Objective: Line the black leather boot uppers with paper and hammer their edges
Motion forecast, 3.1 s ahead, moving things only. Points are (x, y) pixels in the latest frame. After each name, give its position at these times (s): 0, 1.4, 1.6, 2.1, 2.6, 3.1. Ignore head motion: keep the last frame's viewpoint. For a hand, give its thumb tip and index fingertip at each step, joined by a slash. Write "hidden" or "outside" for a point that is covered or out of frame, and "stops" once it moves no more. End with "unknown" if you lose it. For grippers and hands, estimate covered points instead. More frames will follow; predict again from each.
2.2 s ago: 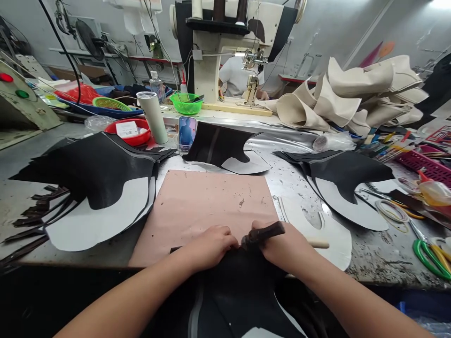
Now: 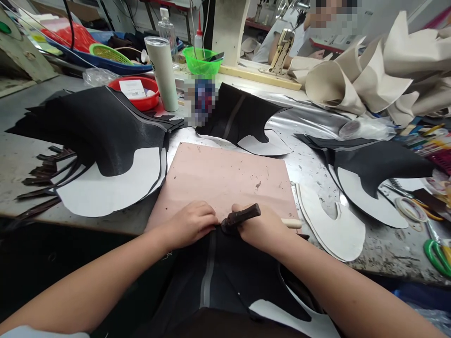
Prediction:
hammer with wooden handle: (248, 217) (238, 219) (234, 217) (230, 215) (221, 218) (213, 208)
left hand: (215, 225)/(218, 226) (201, 224)/(208, 227) (199, 225)/(206, 228) (195, 239)/(203, 234) (195, 245)/(202, 241) (195, 250)/(202, 246)
right hand: (242, 221)/(238, 222) (233, 219)/(228, 222) (231, 218)/(227, 222) (228, 217)/(224, 219) (219, 215)/(217, 220) (214, 212)/(212, 215)

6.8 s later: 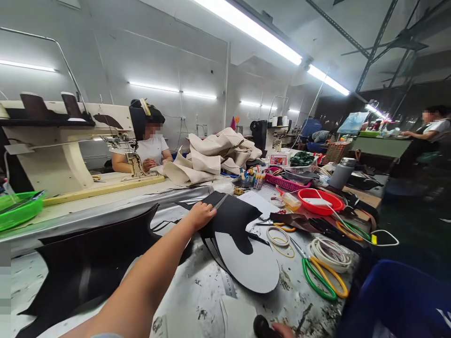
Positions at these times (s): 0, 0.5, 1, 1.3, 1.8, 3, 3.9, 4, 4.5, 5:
black leather boot upper with white lining: (234, 230) (206, 335) hidden hidden hidden hidden hidden hidden hidden hidden
left hand: (211, 214)/(215, 215) outside/(161, 292) unknown

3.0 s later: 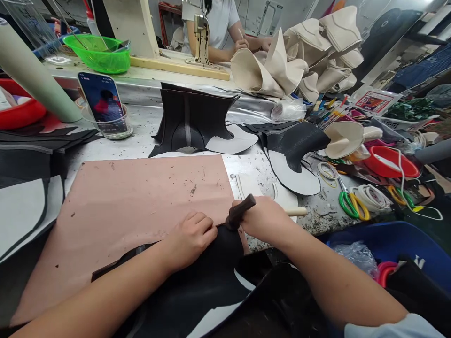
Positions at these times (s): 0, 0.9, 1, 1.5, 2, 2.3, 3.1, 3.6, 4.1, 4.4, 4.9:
hammer with wooden handle: (243, 210) (237, 217) (240, 217) (233, 224) (231, 216) (216, 226) (196, 230) (184, 228) (177, 233) (172, 238) (161, 247)
black leather boot upper with white lining: (197, 286) (188, 289) (187, 292) (184, 295) (181, 297) (178, 301) (168, 312) (159, 319) (148, 323) (144, 330) (142, 327)
left hand: (211, 228)/(212, 234) (206, 233)/(207, 236) (206, 233)/(207, 237) (198, 231)/(204, 237) (186, 236)/(197, 240) (177, 241)/(191, 243) (156, 248)/(169, 252) (136, 257)/(153, 258) (127, 262)/(143, 264) (119, 263)/(132, 267) (115, 267)/(122, 268)
right hand: (240, 215)/(238, 216) (234, 218)/(231, 221) (233, 219)/(230, 222) (231, 224)/(226, 224) (223, 224)/(219, 224) (215, 229)/(211, 230) (197, 236)/(192, 238) (180, 241)/(176, 244) (170, 245)/(165, 249) (166, 245)/(160, 249) (154, 252)/(152, 255)

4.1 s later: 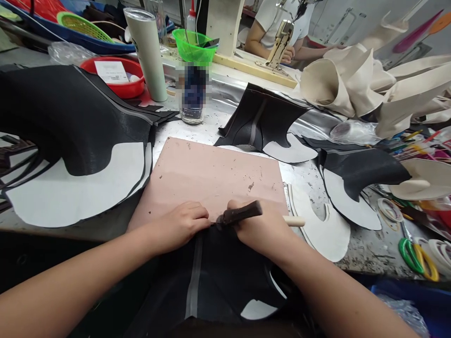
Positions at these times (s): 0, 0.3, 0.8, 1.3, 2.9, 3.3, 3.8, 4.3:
hammer with wooden handle: (245, 213) (242, 216) (230, 220) (229, 219) (208, 224) (199, 216) (196, 223) (226, 212)
black leather boot upper with white lining: (218, 275) (217, 279) (214, 276) (212, 282) (212, 282) (215, 285) (215, 291) (216, 282)
left hand: (202, 222)/(211, 228) (197, 220)/(204, 227) (194, 223)/(196, 225) (189, 233)/(194, 237) (179, 255)/(185, 252) (180, 261)/(187, 254) (182, 263)/(187, 258) (176, 264)/(182, 266)
right hand: (238, 221)/(233, 223) (235, 220)/(229, 221) (224, 221)/(221, 223) (223, 223)/(219, 226) (206, 218)/(202, 222) (202, 220)/(199, 224) (197, 223)/(194, 227) (207, 211)/(200, 211)

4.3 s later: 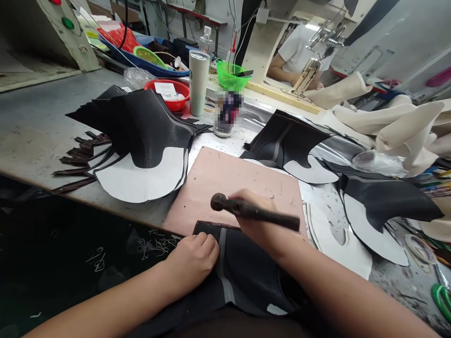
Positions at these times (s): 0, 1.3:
hammer with wooden handle: (254, 212) (370, 251)
black leather boot upper with white lining: (240, 272) (338, 145)
left hand: (206, 249)/(210, 253) (347, 106)/(337, 108)
right hand: (237, 209)/(230, 208) (398, 251)/(391, 238)

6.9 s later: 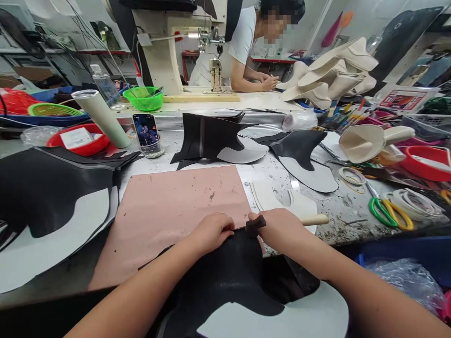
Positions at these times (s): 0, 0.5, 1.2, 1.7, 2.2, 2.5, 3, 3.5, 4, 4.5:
hammer with wooden handle: (261, 223) (260, 223) (264, 222) (260, 209) (255, 213) (253, 218) (251, 221) (244, 222) (235, 225) (224, 228)
black leather boot upper with white lining: (229, 280) (231, 280) (227, 281) (228, 276) (228, 277) (226, 280) (225, 280) (223, 282) (222, 285) (217, 290)
left hand: (231, 232)/(232, 233) (236, 227)/(235, 230) (232, 230)/(235, 235) (231, 231)/(230, 239) (231, 229)/(230, 235) (225, 230)/(229, 237) (222, 231)/(227, 237) (216, 236)/(222, 240) (206, 241)/(214, 246) (194, 247)/(205, 251)
right hand: (261, 226)/(256, 228) (262, 228)/(257, 231) (265, 225)/(260, 228) (260, 215)/(255, 216) (256, 219)/(251, 220) (255, 220)/(250, 221) (251, 223)/(246, 224) (245, 224)/(240, 226) (238, 230)/(232, 231) (229, 233)/(223, 236)

